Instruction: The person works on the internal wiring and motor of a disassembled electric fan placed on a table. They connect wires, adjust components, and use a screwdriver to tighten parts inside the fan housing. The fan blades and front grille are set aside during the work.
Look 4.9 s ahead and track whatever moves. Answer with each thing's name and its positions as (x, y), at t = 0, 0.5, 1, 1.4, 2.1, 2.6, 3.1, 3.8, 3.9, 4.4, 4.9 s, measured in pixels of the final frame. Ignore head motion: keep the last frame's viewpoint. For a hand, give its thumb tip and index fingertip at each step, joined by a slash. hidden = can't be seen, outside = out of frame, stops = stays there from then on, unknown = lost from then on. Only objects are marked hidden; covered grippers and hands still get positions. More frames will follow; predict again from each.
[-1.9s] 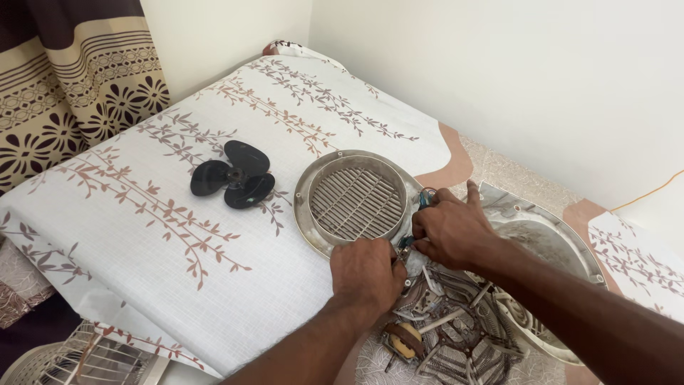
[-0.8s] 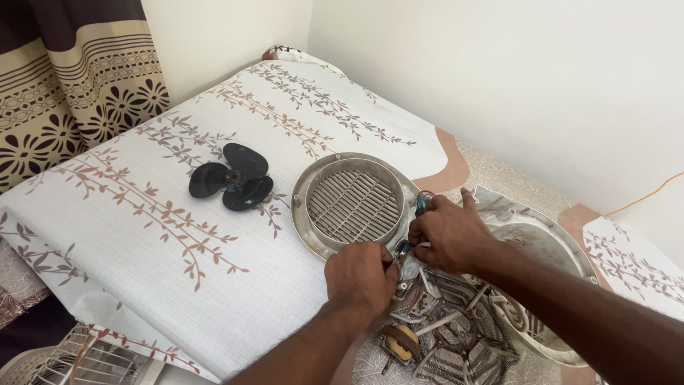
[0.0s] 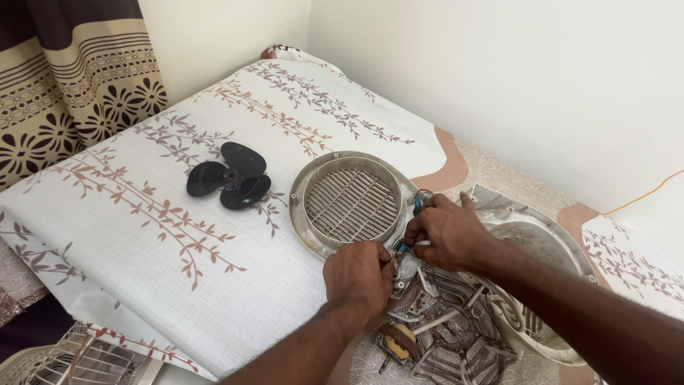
left hand: (389, 269)/(386, 269) (385, 268)/(383, 270) (388, 266)/(380, 264) (393, 263)/(380, 250) (397, 268)/(385, 251) (401, 272)/(390, 255) (402, 273)/(391, 256) (400, 272)/(390, 244) stops
right hand: (422, 253)/(415, 248) (423, 254)/(411, 252) (414, 251)/(407, 246) (407, 237)/(406, 237) (416, 235)/(415, 239) (415, 235)/(419, 242) (403, 234)/(419, 245) stops

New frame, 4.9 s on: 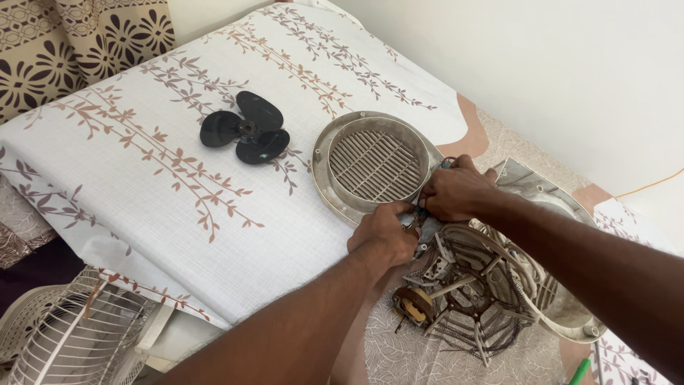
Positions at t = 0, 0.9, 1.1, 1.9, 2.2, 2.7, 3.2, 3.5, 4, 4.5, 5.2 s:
left hand: (416, 239)/(406, 209) (418, 240)/(407, 214) (417, 239)/(407, 214) (413, 241)/(403, 215) (413, 236)/(406, 220) (408, 249)/(404, 235) (411, 230)/(408, 224) (401, 247)/(404, 224) (404, 254)/(405, 229) (410, 257)/(404, 227) (409, 249)/(407, 227)
right hand: (423, 203)/(433, 213) (435, 210)/(429, 211) (434, 208)/(431, 212) (424, 208)/(419, 211) (432, 218)/(417, 213) (422, 217)/(400, 219) (436, 213)/(434, 208) (430, 220)/(422, 215) (436, 220)/(414, 215) (420, 216)/(412, 219) (434, 214)/(430, 221)

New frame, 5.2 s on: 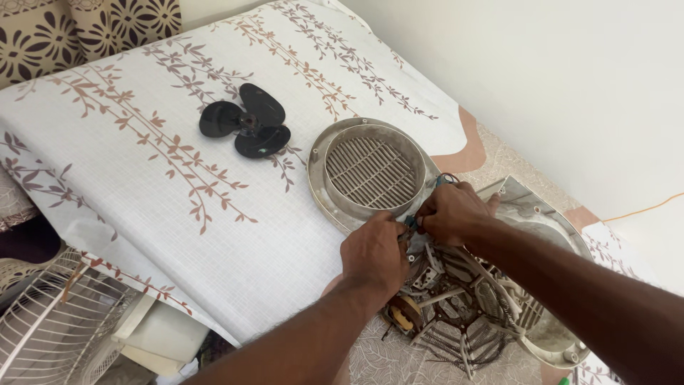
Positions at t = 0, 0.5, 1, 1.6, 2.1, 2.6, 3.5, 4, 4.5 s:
left hand: (401, 257)/(401, 236) (407, 265)/(400, 235) (394, 247)/(396, 240) (387, 247)/(388, 250) (395, 259)/(390, 245) (391, 247)/(392, 238) (404, 212)/(403, 203) (424, 215)/(424, 206) (445, 232)/(439, 222)
right hand: (428, 225)/(423, 231) (431, 231)/(412, 227) (419, 226)/(408, 223) (418, 228)/(402, 222) (417, 227)/(392, 219) (416, 229)/(395, 221) (456, 215)/(449, 195) (494, 250)/(493, 225) (496, 267)/(498, 248)

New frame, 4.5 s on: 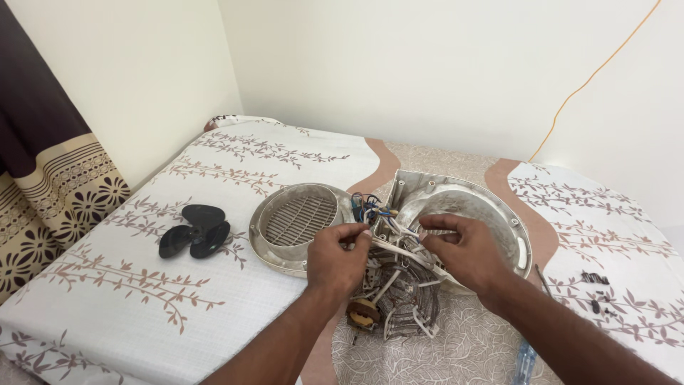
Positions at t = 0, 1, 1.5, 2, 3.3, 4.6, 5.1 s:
heating coil frame with wires: (404, 289) (412, 299) (412, 299) (407, 297) (412, 290) (439, 227) (449, 221)
small fan motor: (362, 313) (362, 313) (362, 313) (362, 313) (362, 313) (398, 283) (400, 275)
left hand: (369, 233)/(366, 229) (389, 251)/(382, 242) (384, 253)/(379, 244) (351, 277)/(345, 253) (358, 275)/(365, 247) (376, 233)/(395, 234) (421, 301)/(410, 262)
right hand: (422, 239)/(423, 224) (409, 292)/(424, 254) (421, 280)/(426, 252) (430, 278)/(428, 256) (435, 313)/(436, 311) (498, 234)/(483, 240) (511, 229)/(489, 235)

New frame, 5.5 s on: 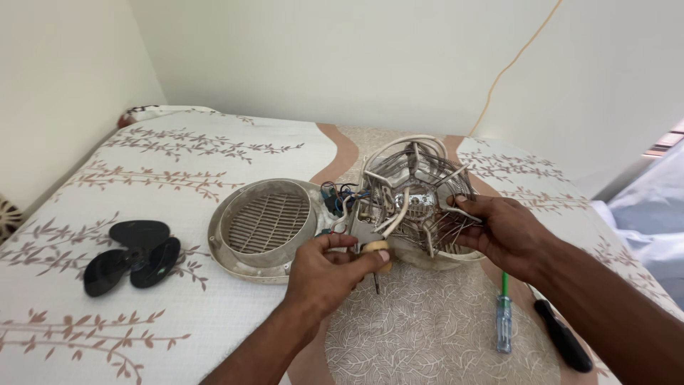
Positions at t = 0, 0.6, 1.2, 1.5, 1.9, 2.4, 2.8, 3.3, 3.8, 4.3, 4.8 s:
heating coil frame with wires: (415, 199) (411, 202) (418, 205) (412, 207) (404, 205) (408, 210) (413, 199) (427, 166) (443, 170) (434, 195) (440, 213)
small fan motor: (375, 255) (421, 215) (419, 215) (411, 214) (407, 219) (387, 219) (398, 206) (418, 180) (434, 187) (417, 206) hidden
left hand: (385, 258)/(356, 247) (411, 196)/(390, 225) (406, 194)/(386, 229) (392, 191)/(385, 224) (395, 223)/(353, 222) (370, 218)/(323, 215) (375, 215)/(330, 214) (389, 197)/(407, 197) (417, 203)/(434, 205) (387, 191)/(416, 202) (426, 188)/(437, 195)
right hand: (465, 200)/(444, 207) (437, 202)/(424, 207) (434, 204)/(420, 208) (428, 207)/(417, 214) (426, 210)/(416, 214) (427, 214)/(420, 218) (432, 197)/(423, 198) (441, 163)/(442, 154) (448, 197)/(452, 163) (443, 216)/(437, 183) (441, 221)/(434, 196)

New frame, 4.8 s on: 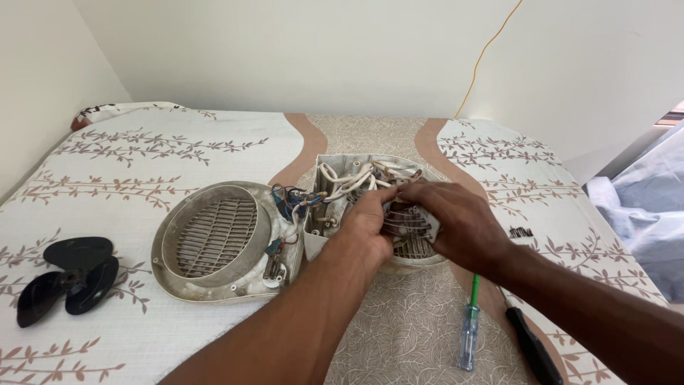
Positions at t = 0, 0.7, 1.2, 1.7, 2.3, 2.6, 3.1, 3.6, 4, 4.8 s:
round grey grille cover: (222, 241) (222, 241) (222, 241) (222, 241) (222, 241) (222, 241) (235, 199) (253, 179) (254, 178) (281, 153)
deep grey fan housing: (385, 214) (385, 214) (385, 214) (385, 214) (379, 208) (374, 209) (365, 231) (370, 242) (386, 251) (387, 266)
heating coil frame with wires: (404, 214) (406, 219) (403, 225) (405, 221) (381, 273) stops
left hand: (394, 184)/(407, 190) (382, 196)/(374, 209) (387, 213)/(388, 218) (382, 201)/(385, 212) (355, 235)/(337, 250) (350, 241)/(336, 247) (313, 246)/(292, 235) (260, 223)/(260, 256) (233, 205)/(246, 224) (261, 195)/(272, 200)
right hand: (410, 220)/(399, 195) (416, 215)/(419, 200) (400, 226)/(406, 212) (418, 208)/(419, 194) (434, 204)/(435, 180) (441, 216)/(437, 187) (436, 268)/(448, 235) (422, 191)/(428, 191) (368, 148)/(371, 161) (364, 159)/(361, 189)

